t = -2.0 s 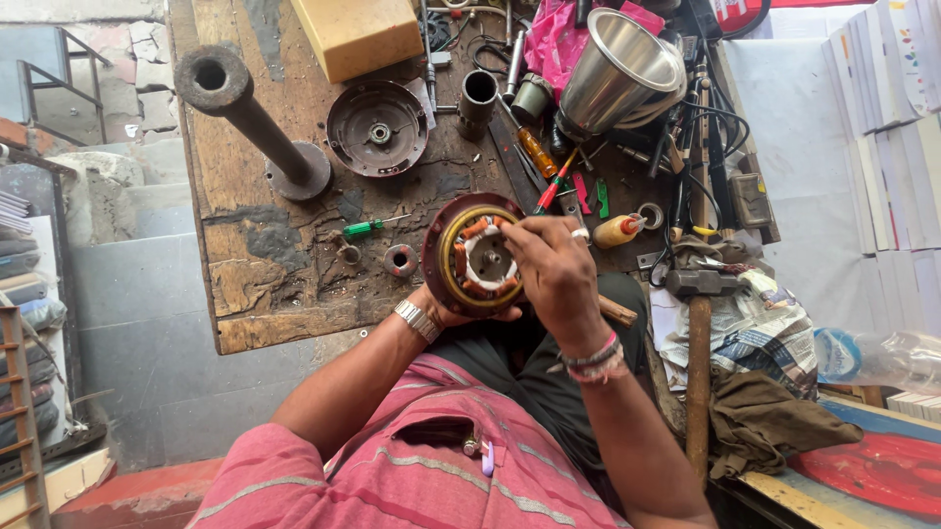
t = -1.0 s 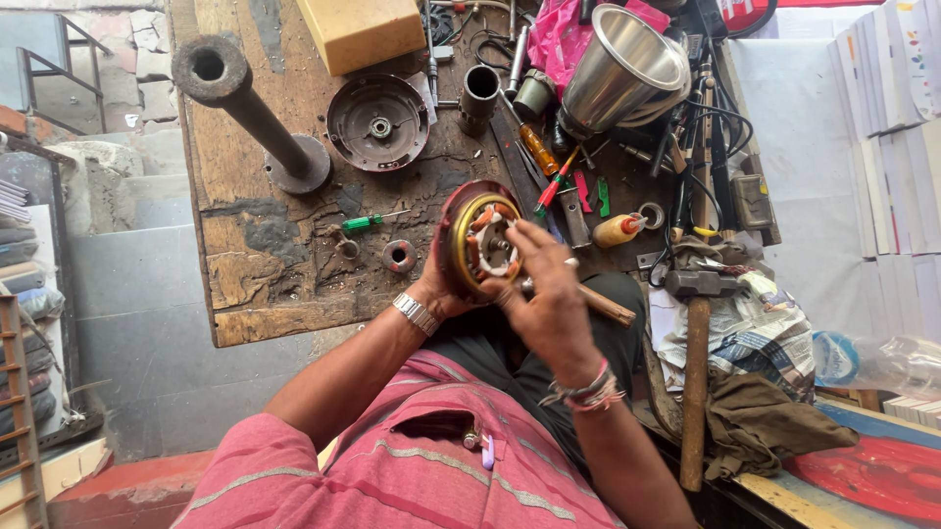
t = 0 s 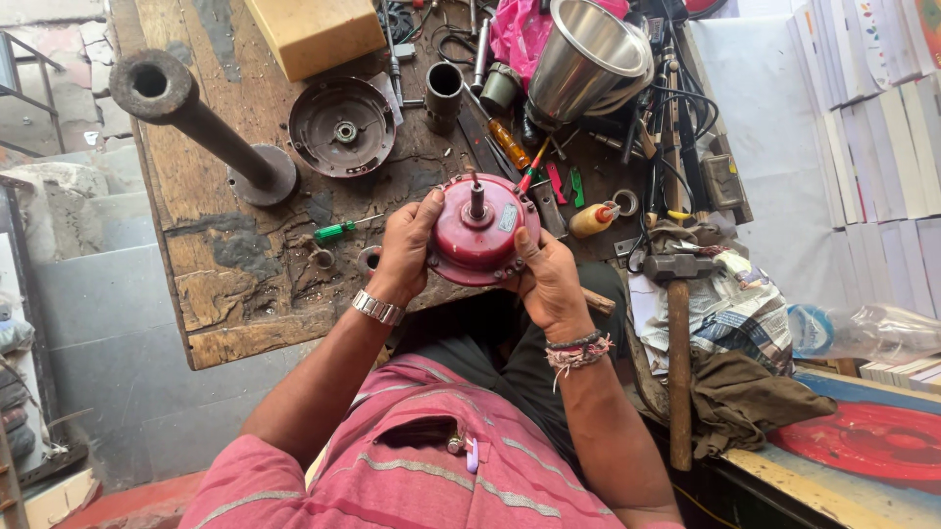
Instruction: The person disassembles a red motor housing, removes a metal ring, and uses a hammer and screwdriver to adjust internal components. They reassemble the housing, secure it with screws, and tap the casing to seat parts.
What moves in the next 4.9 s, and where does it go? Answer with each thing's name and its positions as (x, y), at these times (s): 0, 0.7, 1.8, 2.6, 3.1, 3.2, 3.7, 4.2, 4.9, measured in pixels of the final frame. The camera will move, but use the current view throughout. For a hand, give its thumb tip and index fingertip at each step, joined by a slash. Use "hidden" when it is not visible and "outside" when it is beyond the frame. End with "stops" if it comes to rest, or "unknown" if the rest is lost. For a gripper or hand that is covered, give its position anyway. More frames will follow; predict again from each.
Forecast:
red motor housing with stator and shaft: (481, 229) (474, 224) (481, 217) (418, 215) (418, 206) (419, 206) (418, 210) (425, 221) (434, 226)
small ball-peen hammer with wooden handle: (585, 295) (585, 295) (585, 295) (540, 275) (539, 300) (526, 299) (526, 283) (523, 274) (529, 294)
left hand: (435, 193)/(442, 215) (466, 211)/(439, 205) (447, 218)/(453, 200) (378, 187)/(447, 173) (405, 189)/(459, 179) (400, 190)/(464, 182) (406, 193)/(460, 180) (402, 196)/(456, 186) (412, 211)/(461, 203)
right hand: (523, 232)/(506, 223) (523, 223)/(490, 215) (489, 236)/(503, 190) (543, 283)/(545, 263) (536, 308)/(548, 276) (521, 309)/(534, 279) (526, 297)/(540, 267) (526, 285)/(541, 255) (489, 249)/(484, 217)

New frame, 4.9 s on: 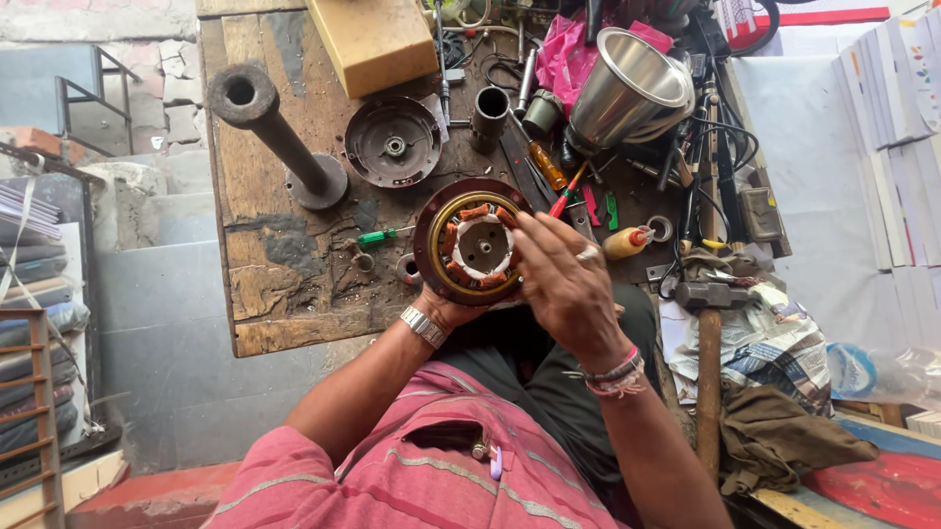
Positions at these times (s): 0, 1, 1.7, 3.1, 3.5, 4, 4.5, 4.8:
red motor housing with stator and shaft: (473, 241) (411, 258) (383, 252) (440, 200) (457, 217) (478, 219) (492, 221) (494, 220)
round red motor cover: (393, 143) (393, 143) (473, 198) (601, 201) (548, 211) (512, 226) (523, 233) (525, 230)
left hand: (453, 225)/(501, 221) (391, 240)/(433, 229) (355, 239)/(405, 215) (397, 176)/(451, 167) (421, 194)/(466, 180) (455, 194)/(485, 180) stops
right hand: (527, 265)/(525, 234) (475, 245)/(470, 220) (487, 205)/(503, 171) (664, 211)/(635, 169) (579, 194)/(541, 166) (529, 225)/(525, 173) (545, 238)/(538, 179) (554, 224)/(534, 172)

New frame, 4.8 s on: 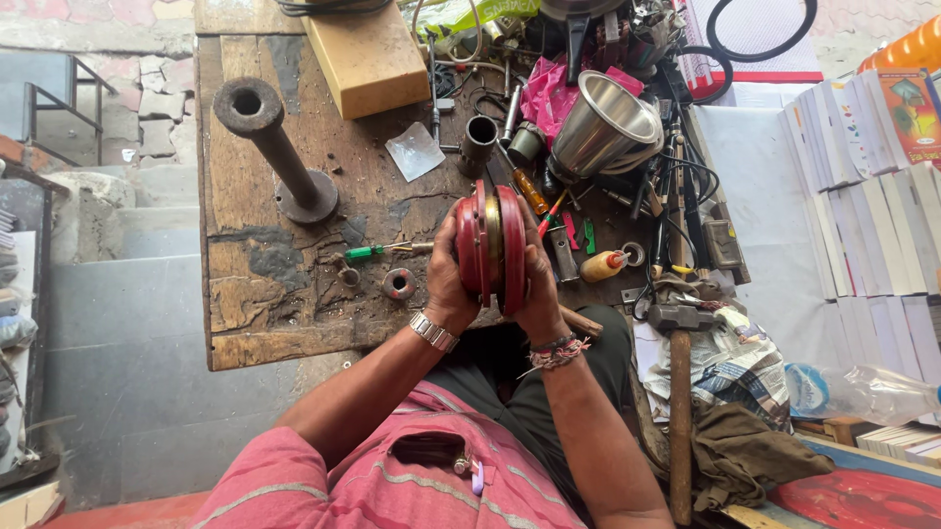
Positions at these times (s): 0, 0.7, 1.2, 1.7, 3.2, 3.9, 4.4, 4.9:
red motor housing with stator and shaft: (478, 242) (484, 246) (500, 248) (499, 247) (484, 246) (460, 248) stops
round red motor cover: (512, 250) (521, 246) (536, 244) (541, 245) (523, 243) (479, 241) (459, 241) (462, 236)
small ball-peen hammer with wooden handle: (568, 316) (568, 316) (568, 316) (568, 316) (568, 316) (568, 316) (538, 301) (563, 277)
left hand: (445, 217)/(468, 198) (452, 219)/(474, 198) (472, 223)/(474, 196) (469, 220)/(481, 192) (453, 225)/(469, 192) (435, 219)/(489, 207) (446, 219)/(490, 214) (456, 220)/(494, 211)
right hand: (537, 247)/(518, 199) (548, 238)/(518, 207) (563, 239)/(518, 220) (567, 230)/(518, 215) (548, 234)/(516, 200) (459, 275)/(509, 195) (554, 319)/(552, 303) (562, 327)/(569, 298)

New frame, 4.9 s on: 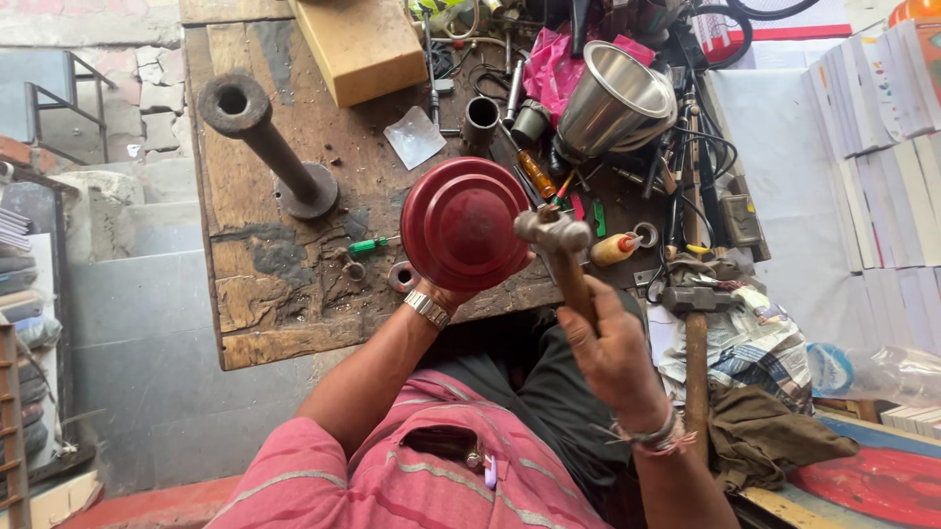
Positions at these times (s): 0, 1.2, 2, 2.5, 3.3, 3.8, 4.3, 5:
small ball-peen hammer with wooden handle: (568, 272) (550, 284) (528, 281) (528, 281) (617, 316) (649, 338) (647, 376) (530, 279)
left hand: (460, 205)/(499, 194) (489, 216)/(521, 206) (491, 224)/(523, 213) (489, 232)/(513, 210) (484, 220)/(514, 200) (490, 221)/(520, 199) (493, 220)/(520, 201) (500, 227)/(524, 215)
right hand: (572, 314)/(579, 283) (553, 332)/(565, 292) (526, 319)/(538, 287) (534, 317)/(544, 309) (576, 354)/(589, 319) (567, 338)/(579, 290) (565, 357)/(572, 343) (531, 318)/(541, 286)

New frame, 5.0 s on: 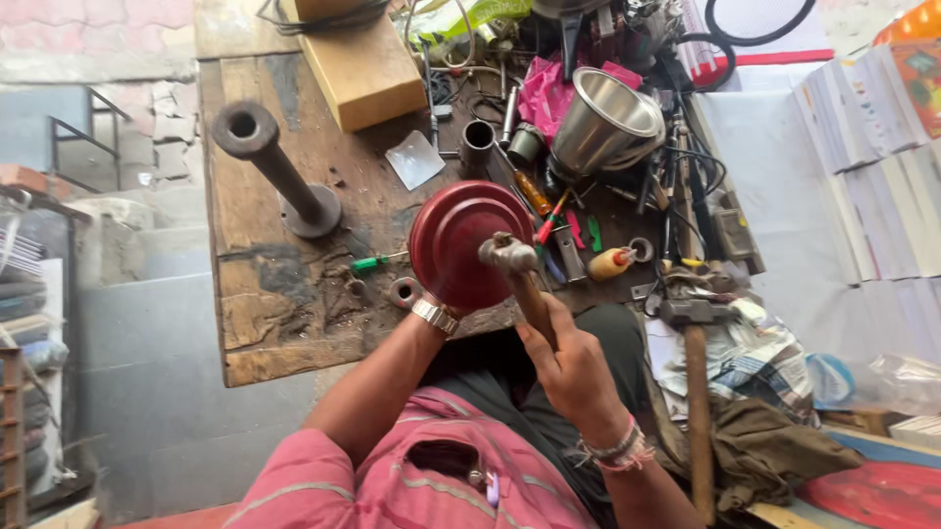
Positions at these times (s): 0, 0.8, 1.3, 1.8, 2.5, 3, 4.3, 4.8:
red motor housing with stator and shaft: (469, 250) (476, 248) (470, 246) (470, 250) (445, 228) (469, 230) (435, 228) (373, 186)
round red motor cover: (473, 244) (479, 242) (475, 240) (476, 246) (467, 226) (495, 228) (435, 238) (383, 198)
small ball-peen hammer with wooden handle: (526, 294) (533, 287) (517, 288) (531, 292) (571, 317) (571, 320) (581, 327) (581, 327)
left hand: (498, 246)/(521, 234) (500, 225)/(527, 219) (494, 241)/(521, 236) (498, 244)/(523, 240) (423, 205)/(463, 188) (442, 210)/(455, 188) (431, 206)/(425, 185) (348, 154)/(355, 136)
right hand: (529, 333)/(539, 302) (533, 320)/(546, 282) (522, 324)/(536, 291) (537, 334)/(548, 300) (568, 343)/(584, 313) (579, 343)/(584, 310) (485, 278)/(478, 259) (451, 240)/(455, 236)

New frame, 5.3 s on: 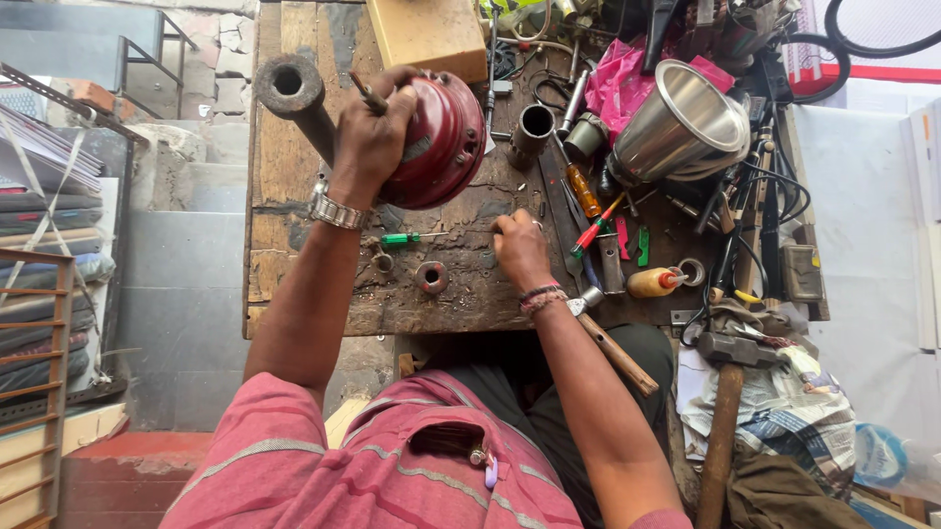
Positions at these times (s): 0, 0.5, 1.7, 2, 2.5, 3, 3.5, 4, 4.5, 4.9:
red motor housing with stator and shaft: (423, 137) (513, 224) (517, 253) stops
round red motor cover: (432, 150) (512, 234) (515, 261) stops
short rusty metal sleeve: (431, 276) (431, 276) (431, 276) (431, 276) (438, 273) (534, 238) (527, 251) stops
left hand: (407, 91)/(413, 74) (519, 199)/(519, 176) (497, 297)/(505, 220) (454, 294)/(445, 227) (445, 286)/(432, 249) (528, 257)/(531, 204) (524, 278)/(527, 228) (476, 311)/(464, 228) (472, 322)/(458, 243) (472, 329)/(462, 254)
right hand: (491, 225)/(490, 221) (565, 313)/(557, 294) (600, 281)/(618, 256) (568, 307)/(581, 288) (548, 316)/(554, 299) (549, 315)/(547, 304) (584, 351)/(594, 327) (598, 364)/(612, 337) (600, 362)/(612, 336) unknown

